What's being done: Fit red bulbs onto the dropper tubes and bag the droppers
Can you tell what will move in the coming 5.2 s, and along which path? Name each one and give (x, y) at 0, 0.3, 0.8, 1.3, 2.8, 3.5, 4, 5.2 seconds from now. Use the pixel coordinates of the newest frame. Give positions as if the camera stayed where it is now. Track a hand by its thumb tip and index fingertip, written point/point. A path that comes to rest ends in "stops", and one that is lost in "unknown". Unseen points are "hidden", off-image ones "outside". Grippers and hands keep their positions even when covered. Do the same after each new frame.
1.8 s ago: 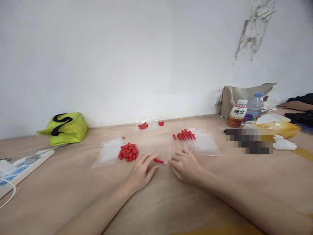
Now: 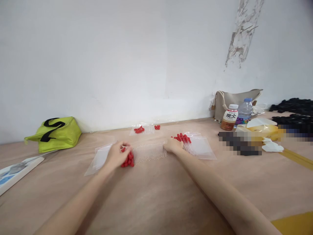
red rubber bulb: hidden hidden (124, 140) (151, 170) (152, 176) (173, 135) (176, 141) hidden
clear dropper tube: hidden (170, 145) (177, 150) (163, 159) (159, 175) (177, 142) hidden hidden
left hand: (131, 148)/(129, 150) (125, 147)/(120, 149) (126, 142)/(123, 146) (150, 170)/(154, 170) (154, 176)/(156, 178) (150, 173)/(153, 173) (151, 174)/(154, 173) (116, 148)/(115, 150)
right hand: (166, 145)/(168, 146) (171, 148)/(173, 154) (179, 154)/(180, 157) (169, 162)/(165, 160) (162, 173)/(163, 176) (177, 140)/(177, 139) (174, 143)/(175, 145) (169, 158)/(170, 160)

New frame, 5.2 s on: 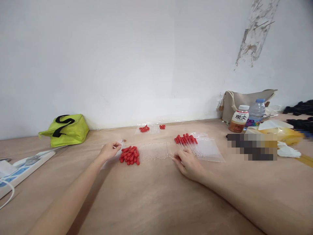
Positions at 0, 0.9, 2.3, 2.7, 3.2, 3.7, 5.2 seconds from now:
red rubber bulb: (114, 147) (146, 167) (157, 173) (156, 174) (155, 173) (171, 137) hidden
clear dropper tube: (172, 157) (171, 161) (164, 171) (164, 173) (163, 173) (176, 143) hidden
left hand: (122, 146)/(121, 147) (143, 167)/(144, 166) (159, 173)/(161, 177) (160, 175)/(160, 178) (158, 174)/(159, 176) (155, 174)/(157, 168) (155, 174)/(157, 174)
right hand: (176, 158)/(176, 160) (175, 163)/(171, 162) (170, 170)/(164, 171) (168, 172)/(166, 175) (167, 174)/(166, 175) (177, 143)/(178, 148) (171, 146)/(173, 148)

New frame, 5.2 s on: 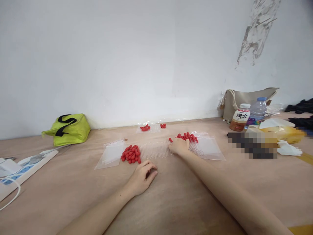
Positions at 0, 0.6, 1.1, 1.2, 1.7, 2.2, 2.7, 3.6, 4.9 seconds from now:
red rubber bulb: hidden hidden hidden hidden (131, 141) (142, 152) (157, 163) (157, 172) (180, 139)
clear dropper tube: hidden (174, 144) (174, 159) (174, 159) (174, 160) (173, 157) (165, 163) (165, 171) hidden
left hand: (156, 172)/(158, 172) (153, 167)/(154, 165) (128, 146)/(125, 148) (131, 143)/(128, 145) (132, 142)/(130, 142) (141, 153)/(142, 153) (159, 166)/(161, 166) (161, 173)/(162, 177) (158, 173)/(162, 168)
right hand: (172, 144)/(174, 146) (176, 145)/(178, 150) (180, 160)/(179, 162) (180, 161)/(179, 162) (179, 161)/(178, 163) (179, 158)/(175, 160) (172, 163)/(169, 165) (169, 169)/(168, 173) (179, 142)/(181, 146)

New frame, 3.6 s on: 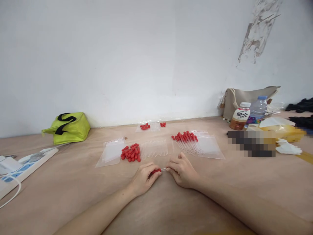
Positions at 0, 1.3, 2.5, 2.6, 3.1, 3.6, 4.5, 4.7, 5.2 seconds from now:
red rubber bulb: (157, 170) (179, 137) hidden hidden hidden hidden hidden hidden hidden
red rubber bulb: hidden hidden hidden hidden (121, 142) (121, 136) (156, 162) (155, 163) (157, 168)
clear dropper tube: hidden hidden hidden hidden (171, 152) (170, 156) (165, 161) (165, 163) (165, 167)
left hand: (161, 171)/(161, 175) (157, 171)/(161, 166) (158, 171)/(161, 170) (158, 172)/(161, 171) (127, 142)/(127, 142) (128, 137)/(128, 135) (157, 165)/(160, 163) (158, 166)/(159, 165) (159, 169)/(162, 171)
right hand: (169, 168)/(168, 171) (179, 141)/(181, 144) (174, 143)/(173, 145) (174, 142)/(173, 144) (177, 158)/(172, 155) (176, 159)/(172, 159) (171, 163)/(168, 164) (170, 165)/(167, 166) (170, 166)/(167, 168)

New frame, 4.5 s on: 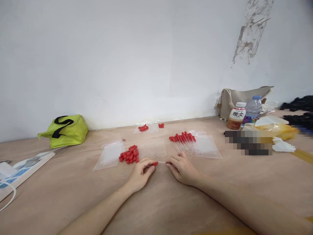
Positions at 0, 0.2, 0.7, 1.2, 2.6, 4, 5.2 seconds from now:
red rubber bulb: (155, 164) (154, 165) (155, 170) (154, 172) (175, 137) hidden hidden
clear dropper tube: (163, 163) (163, 164) (163, 168) (162, 171) hidden hidden hidden
red rubber bulb: hidden hidden hidden hidden hidden (129, 141) (152, 162)
clear dropper tube: hidden hidden hidden hidden hidden (174, 152) (168, 156)
left hand: (155, 167)/(159, 164) (156, 167)/(157, 166) (157, 170)/(160, 173) (159, 173)/(159, 176) (156, 176)/(163, 168) (133, 143)/(133, 144) (154, 164)/(155, 163)
right hand: (170, 164)/(166, 165) (168, 166)/(166, 168) (168, 167)/(165, 169) (166, 170)/(168, 174) (175, 140)/(177, 142) (178, 155)/(174, 153) (174, 159)/(171, 160)

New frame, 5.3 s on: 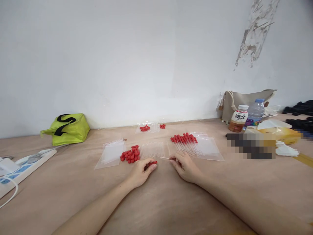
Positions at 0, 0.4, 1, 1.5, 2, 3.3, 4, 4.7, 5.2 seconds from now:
red rubber bulb: (154, 163) (154, 164) (155, 170) (155, 170) (170, 138) stops
clear dropper tube: (167, 158) (163, 164) (164, 169) (163, 170) (173, 145) hidden hidden hidden hidden
red rubber bulb: hidden hidden hidden hidden hidden hidden hidden (136, 143) (147, 157)
clear dropper tube: hidden hidden hidden hidden hidden hidden hidden (172, 143) (173, 153)
left hand: (156, 165)/(158, 166) (157, 165)/(159, 168) (159, 171)/(159, 175) (158, 171)/(161, 169) (155, 171)/(157, 168) (155, 171)/(158, 169) (153, 167)/(155, 165) (139, 146)/(138, 145) unknown
right hand: (173, 161)/(170, 162) (169, 166)/(167, 168) (168, 168)/(168, 173) (168, 171)/(167, 174) (174, 144)/(174, 146) (170, 145)/(173, 145) (165, 147)/(167, 148) (173, 147)/(175, 150) (179, 157)/(174, 155)

